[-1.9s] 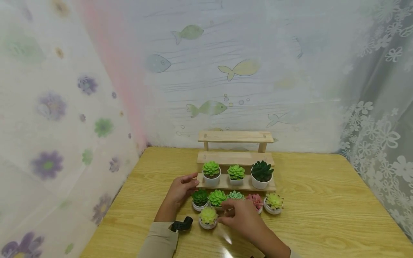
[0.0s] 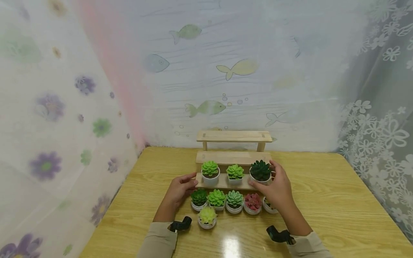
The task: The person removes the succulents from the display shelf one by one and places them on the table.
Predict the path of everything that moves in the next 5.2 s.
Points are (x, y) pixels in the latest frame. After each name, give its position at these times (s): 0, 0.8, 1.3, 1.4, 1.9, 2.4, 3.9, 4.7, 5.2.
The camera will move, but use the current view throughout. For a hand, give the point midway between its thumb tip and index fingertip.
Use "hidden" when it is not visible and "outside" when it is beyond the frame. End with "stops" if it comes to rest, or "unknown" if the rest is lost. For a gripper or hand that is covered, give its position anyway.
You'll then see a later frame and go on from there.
dark green succulent in round white pot: (260, 173) (260, 173) (259, 174) (258, 174) (254, 181) (248, 188) (228, 217) stops
right hand: (258, 170) (259, 171) (257, 172) (256, 172) (252, 178) (246, 185) (226, 217) stops

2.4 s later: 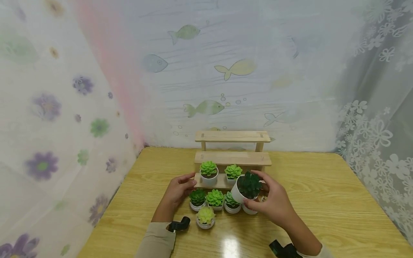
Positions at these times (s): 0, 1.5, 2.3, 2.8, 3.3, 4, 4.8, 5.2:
dark green succulent in round white pot: (247, 188) (226, 217) stops
right hand: (245, 185) (225, 217) (226, 219) (226, 218) (225, 217) (225, 214) (232, 201) (236, 183)

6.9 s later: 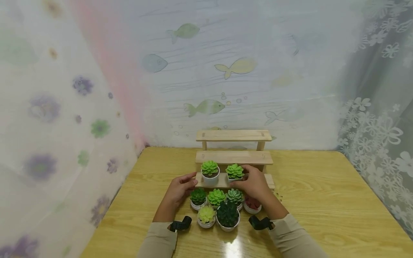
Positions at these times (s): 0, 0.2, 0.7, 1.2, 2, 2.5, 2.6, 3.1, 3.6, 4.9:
light green succulent in square white pot: (235, 173) (235, 173) (236, 174) (239, 178) (250, 187) (256, 199) (256, 200) (256, 213) (253, 221) (253, 224)
right hand: (232, 174) (233, 174) (235, 174) (240, 178) (250, 187) (256, 199) (257, 201) (257, 215) (254, 226) (253, 227)

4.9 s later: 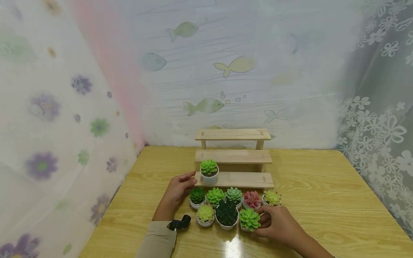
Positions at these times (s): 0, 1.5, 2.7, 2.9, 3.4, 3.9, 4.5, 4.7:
right hand: (250, 223) (251, 221) (246, 200) (241, 195) (230, 185) (221, 173) (211, 172) (209, 174)

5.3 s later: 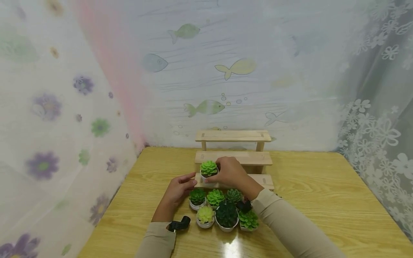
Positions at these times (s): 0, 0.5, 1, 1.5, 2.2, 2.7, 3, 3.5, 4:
light green succulent in round white pot: (209, 172) (211, 172) (221, 172) (231, 176) (248, 189) (265, 197) (273, 204) (274, 215) (273, 220)
right hand: (209, 178) (210, 174) (220, 178) (229, 179) (247, 189) (265, 198) (271, 206) (273, 217) (270, 223)

